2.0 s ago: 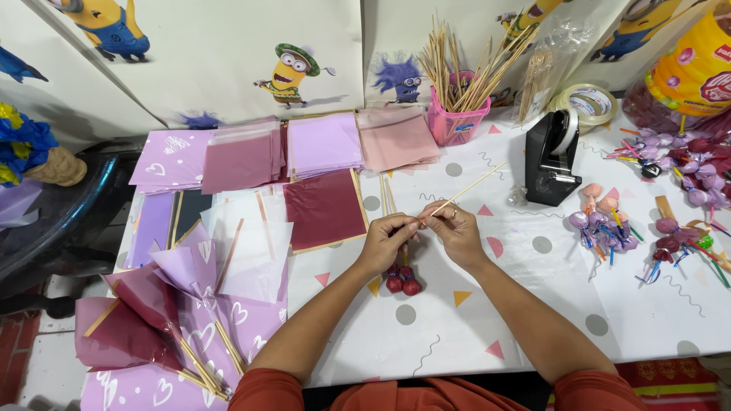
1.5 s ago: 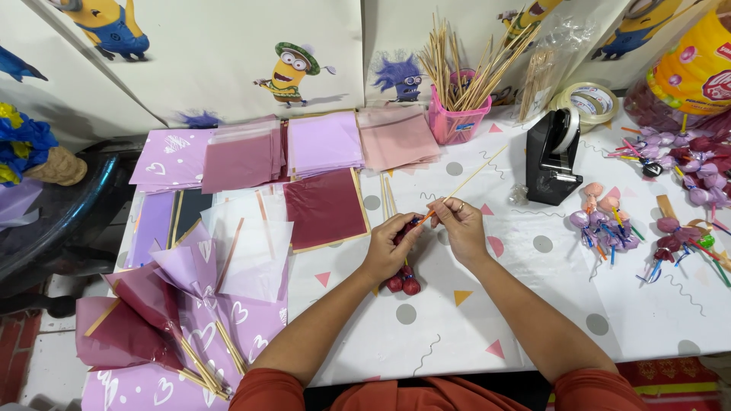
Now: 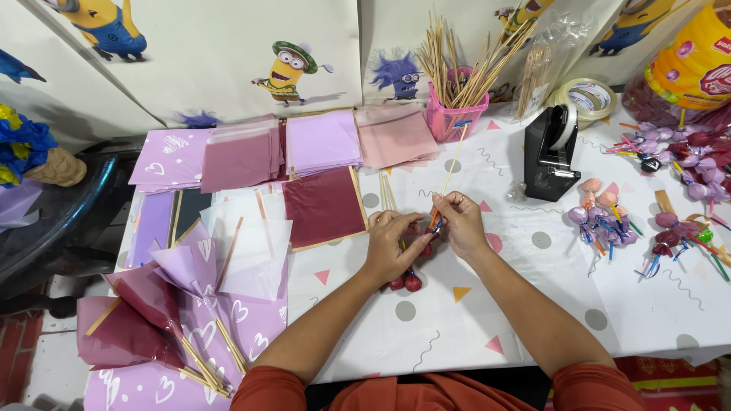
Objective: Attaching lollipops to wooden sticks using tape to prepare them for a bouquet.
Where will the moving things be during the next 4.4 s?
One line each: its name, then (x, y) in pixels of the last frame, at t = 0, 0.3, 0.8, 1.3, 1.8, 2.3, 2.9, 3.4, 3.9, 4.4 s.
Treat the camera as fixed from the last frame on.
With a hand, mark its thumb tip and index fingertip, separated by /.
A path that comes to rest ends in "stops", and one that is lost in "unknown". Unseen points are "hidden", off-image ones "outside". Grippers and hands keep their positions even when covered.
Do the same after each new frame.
dark red lollipop with orange stem on a wooden skewer: (435, 215) (433, 215) (432, 231) (418, 243) (413, 244) stops
dark red lollipop with blue stem: (659, 252) (659, 252) (659, 252) (659, 252) (659, 252) (659, 252) (659, 252) (660, 238) (639, 196) (411, 199)
left hand: (431, 237)/(425, 218) (429, 237)/(424, 233) (374, 207)/(386, 195) (388, 216)/(385, 204) (390, 230)/(384, 200) (409, 223)/(403, 200) (427, 247)/(423, 214) (427, 246)/(423, 212) (428, 244)/(420, 204) (398, 215)/(395, 190)
right hand: (436, 194)/(440, 206) (433, 198)/(437, 208) (421, 216)/(430, 224) (409, 234)/(415, 234) (402, 234)/(403, 231) (411, 225)/(407, 218) (639, 161)/(648, 156) (639, 232)/(657, 238) (629, 183)/(639, 183) (422, 199)/(434, 196)

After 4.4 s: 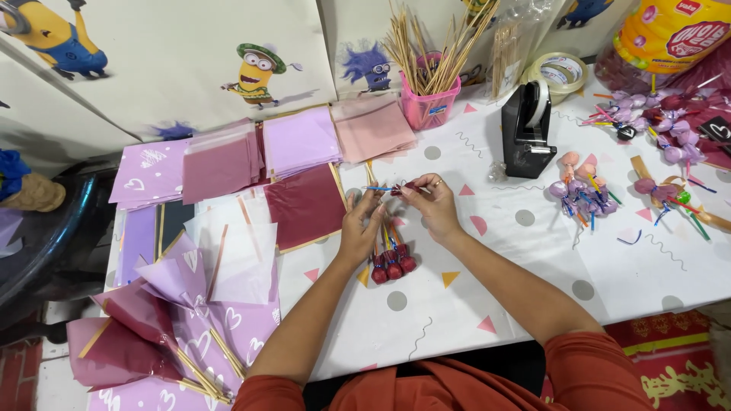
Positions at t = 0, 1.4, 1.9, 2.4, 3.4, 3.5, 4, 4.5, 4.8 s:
dark red lollipop with blue stem: (393, 190) (392, 211) (396, 214) (398, 216) (395, 216) (395, 216) (398, 220) stops
left hand: (382, 207)/(376, 182) (385, 209)/(386, 218) (390, 214)/(390, 223) (392, 215)/(390, 227) (390, 216)/(397, 227) (392, 217)/(398, 228) (398, 214)/(398, 231) stops
right hand: (404, 188)/(416, 184) (393, 201)/(391, 203) (397, 203)/(395, 208) (399, 204)/(396, 210) stops

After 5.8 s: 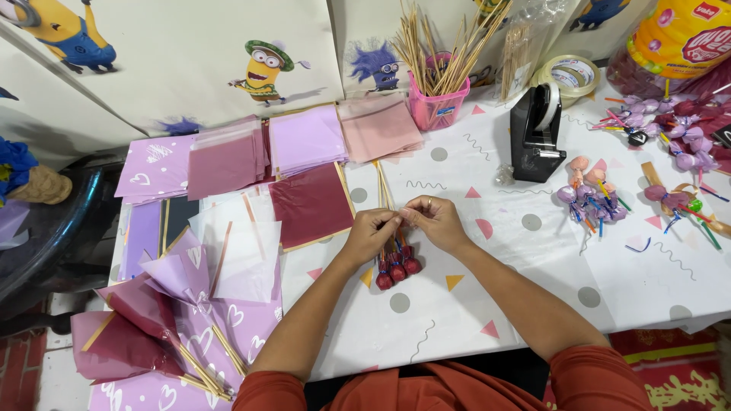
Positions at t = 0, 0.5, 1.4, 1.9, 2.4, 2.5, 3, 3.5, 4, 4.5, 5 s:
dark red lollipop with blue stem: (401, 218) (406, 220) (386, 215) (384, 212) stops
wooden skewer: hidden hidden hidden hidden hidden hidden (464, 57) (505, 40) (449, 168) (432, 169) (430, 170)
left hand: (402, 215)/(400, 232) (404, 218)/(405, 230) (382, 204)/(395, 214) (384, 204)/(394, 213) (385, 204)/(394, 214) (385, 204)/(394, 214) (385, 200)/(393, 212) (383, 201)/(393, 209) (384, 200)/(395, 208) (384, 204)/(395, 216) (386, 201)/(392, 224)
right hand: (403, 209)/(403, 214) (404, 205)/(403, 213) (521, 159)/(519, 160) (442, 133)/(444, 130) (457, 77)/(462, 59) (460, 78)/(463, 63) (448, 73)/(450, 71) (506, 37)/(511, 37) (425, 175)/(420, 169) (419, 175)/(408, 182) (415, 177)/(405, 184)

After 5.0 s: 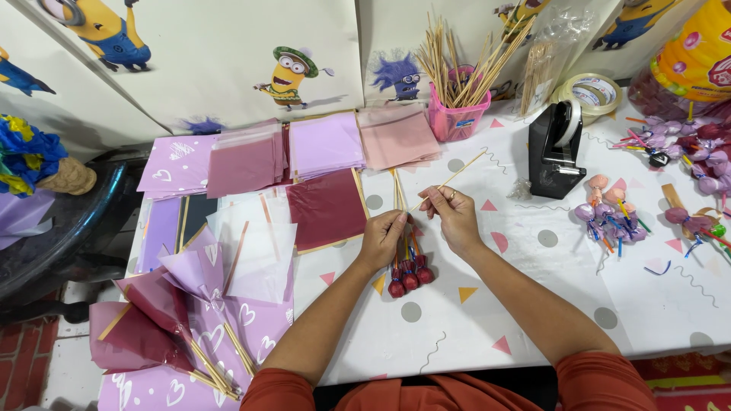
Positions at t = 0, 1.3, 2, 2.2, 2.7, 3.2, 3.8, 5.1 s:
dark red lollipop with blue stem: (402, 217) (405, 225) (406, 224) (406, 216) (382, 210) (387, 216) stops
wooden skewer: (448, 182) (443, 217) (444, 218) (438, 216) (394, 155) (415, 163) (415, 162) (421, 165)
piece of clear tape: hidden hidden hidden hidden hidden (565, 164) (568, 179) (439, 202)
left hand: (403, 210)/(407, 233) (405, 223)/(407, 227) (400, 226)/(406, 224) (398, 219)/(405, 217) (382, 203)/(394, 203) (393, 208)/(401, 208) (391, 205)/(401, 207) (397, 208)/(403, 207)
right hand: (432, 188)/(422, 194) (426, 211)/(432, 221) (417, 217)/(428, 226) (413, 211)/(418, 207) (582, 154)/(589, 158) (571, 154)/(575, 161) (572, 176)/(576, 182) (442, 203)/(442, 208)

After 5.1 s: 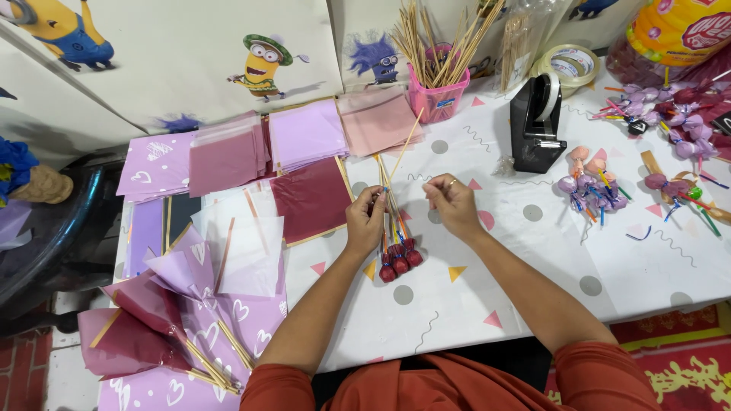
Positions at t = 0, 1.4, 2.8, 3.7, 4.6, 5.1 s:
dark red lollipop with blue stem: (373, 202) (380, 203) (374, 199) (386, 200) (398, 208) (399, 209)
wooden skewer: (403, 148) (410, 150) (401, 145) (418, 156) (434, 175) (445, 178)
piece of clear tape: (424, 185) (390, 193) (385, 192) (393, 195) (402, 204) (406, 206)
left hand: (382, 194)/(387, 192) (385, 200)/(379, 180) (375, 195)/(378, 184) (387, 200)/(394, 198) (399, 206)/(404, 216) (402, 206)/(407, 216)
right hand: (426, 185)/(427, 191) (392, 187)/(398, 195) (398, 196)/(406, 186) (398, 190)/(400, 191) (401, 195)/(399, 195) (406, 189)/(405, 168)

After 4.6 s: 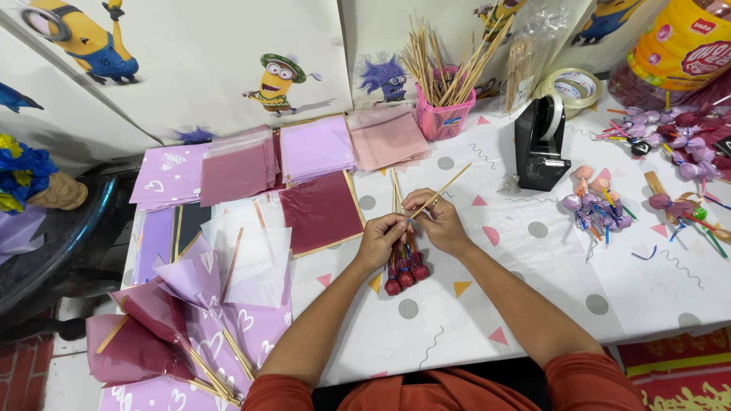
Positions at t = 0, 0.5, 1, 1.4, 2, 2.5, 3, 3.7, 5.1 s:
wooden skewer: (441, 191) (451, 194) (441, 172) (437, 173) (431, 171) (447, 183) (452, 190) (443, 189) (448, 173)
left hand: (405, 220)/(411, 230) (408, 220)/(414, 229) (391, 211)/(395, 205) (391, 212)/(394, 205) (393, 211)/(399, 210) (406, 218)/(412, 223) (406, 217)/(408, 214) (396, 214)/(403, 209) (406, 216)/(418, 217)
right hand: (408, 209)/(406, 209) (413, 203)/(412, 183) (416, 205)/(407, 210) (408, 209)/(406, 215) (409, 205)/(408, 209) (414, 204)/(406, 209) (414, 206)/(412, 186) (406, 212)/(403, 207) (416, 203)/(420, 211)

